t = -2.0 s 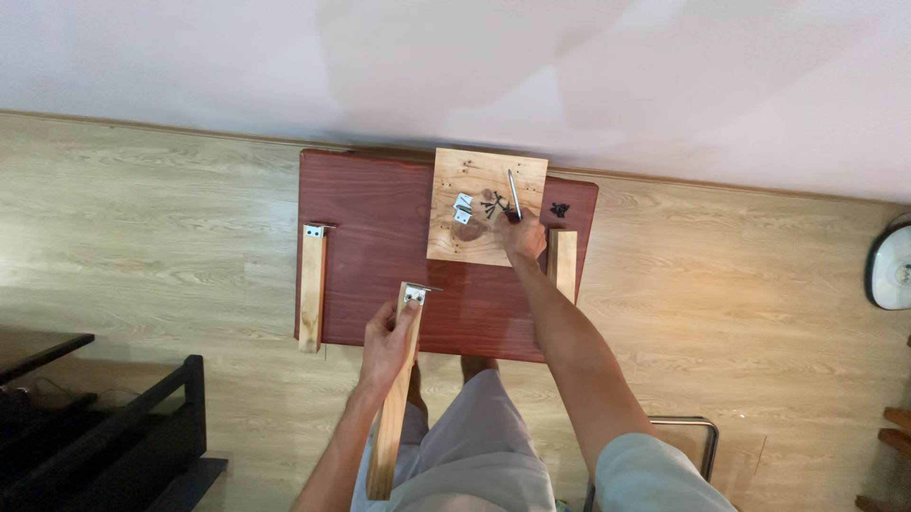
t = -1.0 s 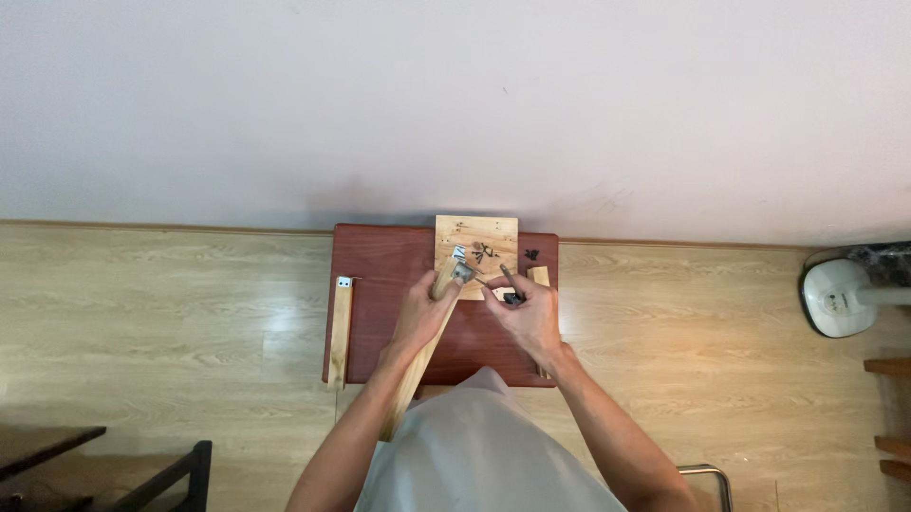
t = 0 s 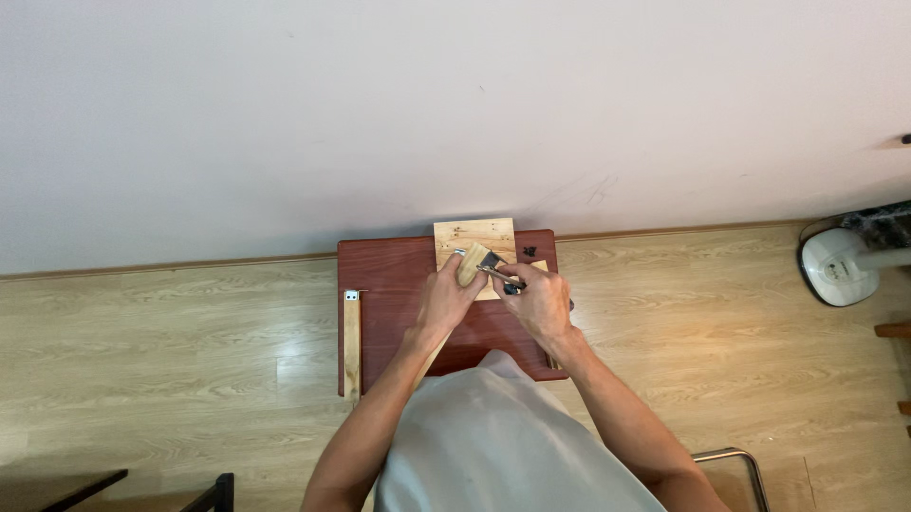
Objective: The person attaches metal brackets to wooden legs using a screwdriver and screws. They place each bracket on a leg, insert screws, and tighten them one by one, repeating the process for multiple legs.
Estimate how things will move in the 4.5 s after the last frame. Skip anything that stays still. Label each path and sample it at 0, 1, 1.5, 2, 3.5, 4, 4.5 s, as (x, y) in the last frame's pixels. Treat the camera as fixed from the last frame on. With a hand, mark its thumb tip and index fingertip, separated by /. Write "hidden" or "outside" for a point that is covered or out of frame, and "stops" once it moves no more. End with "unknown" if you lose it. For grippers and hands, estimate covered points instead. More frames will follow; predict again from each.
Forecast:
wooden leg with metal bracket: (443, 330) (437, 335) (433, 338) (434, 337) (419, 336) stops
long screwdriver: (507, 280) (493, 291) (488, 287) (481, 286) (528, 290) (522, 297) (514, 289)
left hand: (484, 272)/(468, 265) (478, 267)/(465, 265) (474, 270)/(458, 269) (470, 264)/(457, 269) (442, 260)/(442, 277) (433, 255)/(436, 273) (430, 259)/(429, 263)
right hand: (497, 275)/(504, 266) (493, 270)/(498, 262) (484, 269)/(489, 264) (477, 268)/(484, 265) (508, 276)/(504, 291) (520, 315)/(524, 324) (529, 312)/(538, 291)

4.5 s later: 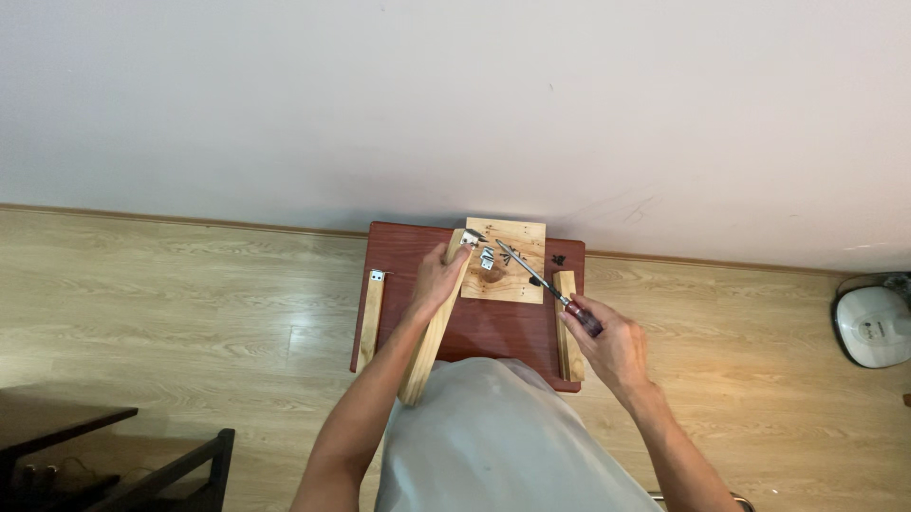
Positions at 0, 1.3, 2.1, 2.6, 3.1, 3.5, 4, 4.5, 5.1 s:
wooden leg with metal bracket: (437, 320) (428, 320) (422, 330) (418, 331) (416, 328) (417, 331) (421, 336) (422, 336) (439, 327)
long screwdriver: (551, 289) (534, 296) (525, 305) (520, 306) (518, 311) (524, 308) (522, 298) (526, 296) (551, 262)
left hand: (467, 247)/(463, 251) (469, 259)/(453, 265) (464, 272)/(446, 276) (458, 273)/(444, 278) (458, 274)/(440, 271) (457, 275)/(443, 280) (461, 275)/(442, 281) (463, 272)/(445, 279) (480, 262)/(465, 273)
right hand: (563, 314)/(575, 294) (554, 318)/(561, 308) (556, 318)/(553, 315) (543, 334)/(544, 317) (546, 320)/(536, 330) (541, 327)/(545, 316) (539, 317)/(555, 313) (544, 309)/(553, 302) (531, 295)/(533, 292)

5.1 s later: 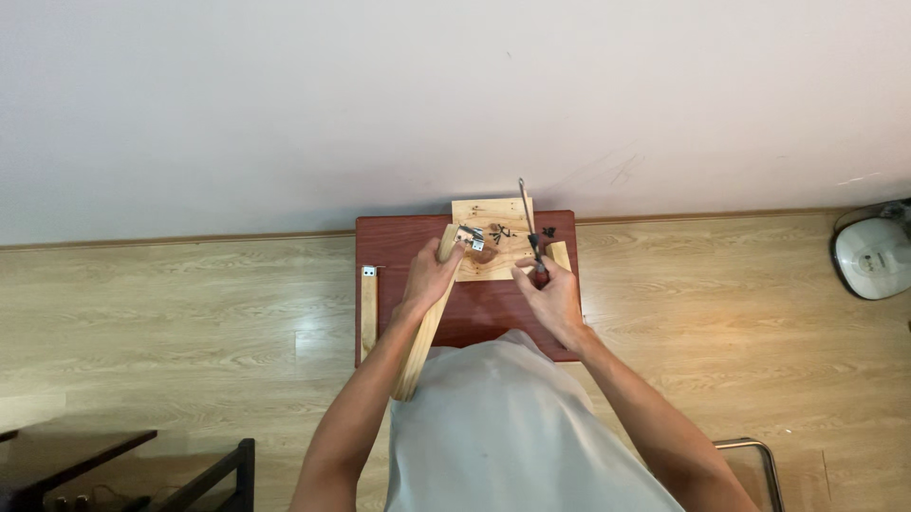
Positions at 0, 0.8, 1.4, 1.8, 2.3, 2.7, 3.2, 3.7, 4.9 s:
long screwdriver: (532, 238) (482, 227) (492, 222) (491, 226) (480, 230) (477, 227) (480, 222) (490, 234) (509, 276)
left hand: (462, 246)/(450, 259) (478, 241)/(463, 249) (480, 239)/(464, 247) (479, 239)/(464, 250) (480, 243)/(460, 250) (483, 245)/(461, 246) (484, 245)/(459, 245) (463, 242)/(448, 252) (454, 248)/(433, 253)
right hand: (516, 273)/(518, 269) (489, 245)/(494, 237) (490, 241)/(500, 234) (493, 243)/(499, 229) (489, 244)/(494, 232) (481, 242)/(494, 238) (486, 243)/(496, 242) (500, 270)/(503, 240) (541, 300)/(527, 280)

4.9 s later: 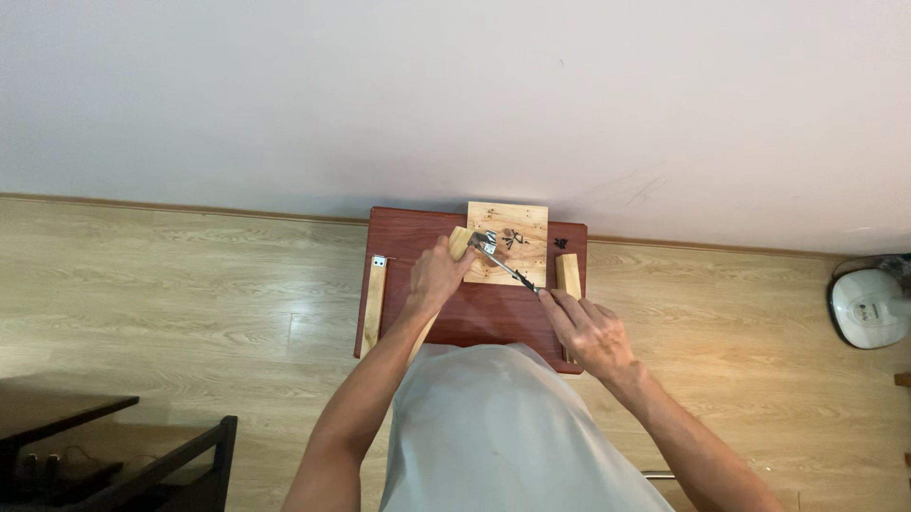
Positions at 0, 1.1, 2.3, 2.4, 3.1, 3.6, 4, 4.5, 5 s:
wooden leg with metal bracket: (431, 313) (424, 305) (424, 308) (423, 307) (422, 303) (417, 299) stops
long screwdriver: (528, 283) (524, 291) (526, 289) (524, 288) (517, 286) (514, 293) (509, 284) (511, 287) (504, 292)
left hand: (472, 249)/(450, 252) (466, 256)/(440, 256) (464, 260)/(439, 257) (465, 260)/(439, 259) (460, 257)/(434, 254) (456, 256)/(431, 251) (456, 256)/(430, 254) (453, 251)/(428, 252) (451, 260)/(427, 255)
right hand: (558, 311)/(547, 289) (547, 307)/(541, 302) (546, 314)/(547, 286) (548, 313)/(544, 291) (534, 310)/(535, 290) (529, 307)/(522, 302) (529, 314)/(527, 293) (530, 301)/(530, 286) (524, 313)/(524, 299)

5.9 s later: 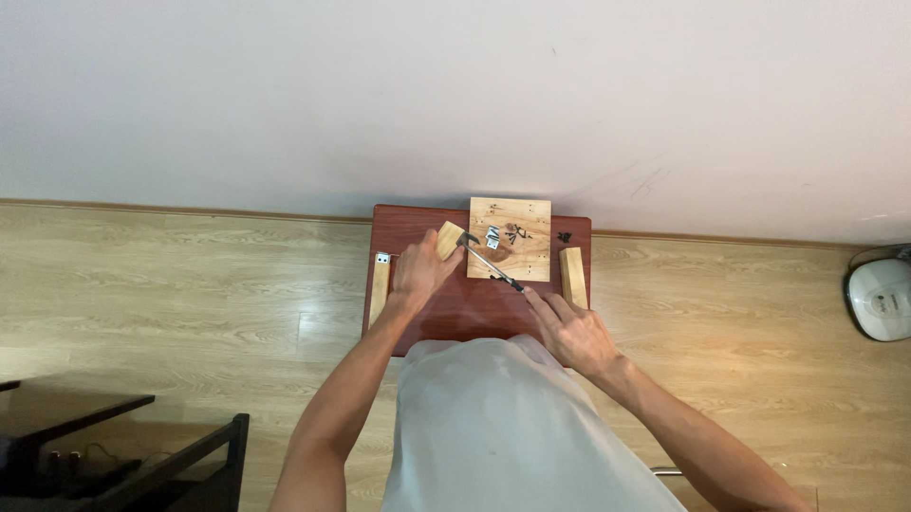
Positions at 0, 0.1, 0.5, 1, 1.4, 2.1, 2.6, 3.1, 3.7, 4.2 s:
wooden leg with metal bracket: (421, 294) (419, 292) (417, 293) (417, 293) (417, 293) (418, 295) (417, 298) (414, 303) (429, 324) (433, 323)
long screwdriver: (514, 283) (513, 284) (514, 278) (512, 281) (515, 282) (514, 287) (510, 274) (508, 276) (518, 245) (557, 238)
left hand: (462, 249)/(436, 247) (460, 249)/(434, 246) (457, 247)/(431, 244) (457, 247)/(433, 245) (455, 248)/(429, 243) (459, 249)/(434, 246) (456, 247)/(430, 247) (455, 250)/(431, 248) (480, 283)/(467, 275) (478, 270)/(462, 262)
right hand: (537, 315)/(531, 288) (533, 312)/(529, 288) (539, 294)/(531, 286) (534, 307)/(530, 281) (537, 287)/(529, 289) (533, 294)/(529, 284) (538, 307)/(531, 279) (529, 288)/(526, 280) (521, 277)/(531, 269) (546, 259)/(548, 265)

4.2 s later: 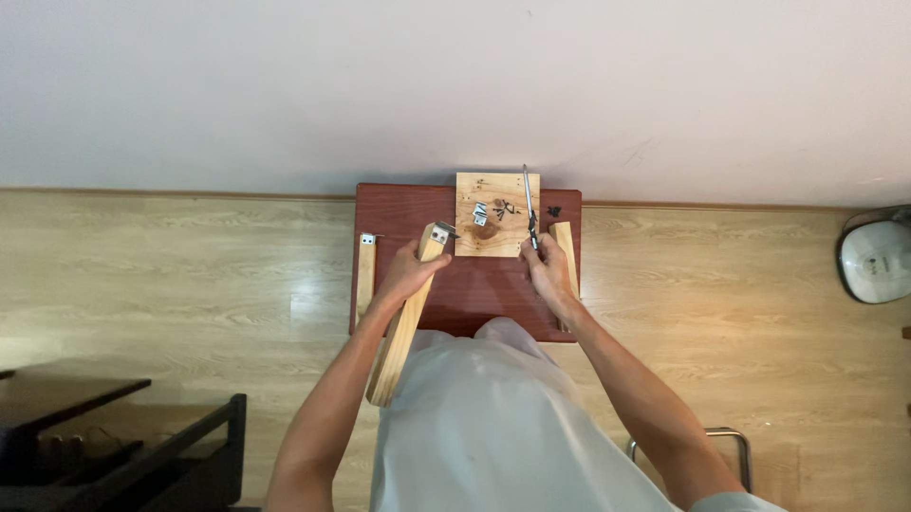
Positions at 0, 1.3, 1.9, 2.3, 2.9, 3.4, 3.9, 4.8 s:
wooden leg with metal bracket: (407, 313) (476, 333) (469, 336) (455, 345) (457, 344) (459, 343) (480, 299) (490, 275)
long screwdriver: (531, 220) (519, 232) (502, 239) (531, 226) (524, 194) (537, 192) (563, 201) (553, 192)
small black screw: hidden hidden hidden hidden hidden hidden (535, 216) (535, 190)
left hand: (450, 257)/(436, 249) (516, 271)/(508, 261) (500, 273)/(491, 262) (473, 282)/(459, 282) (467, 292)/(459, 301) (468, 285)/(458, 291) (503, 234)/(481, 234) (541, 209)/(511, 200)
right hand: (520, 243)/(523, 248) (516, 240)/(520, 241) (498, 245)/(497, 235) (528, 233)/(530, 239) (524, 205)/(530, 203) (526, 199)/(532, 200) (544, 213)/(537, 211) (538, 198)/(545, 187)

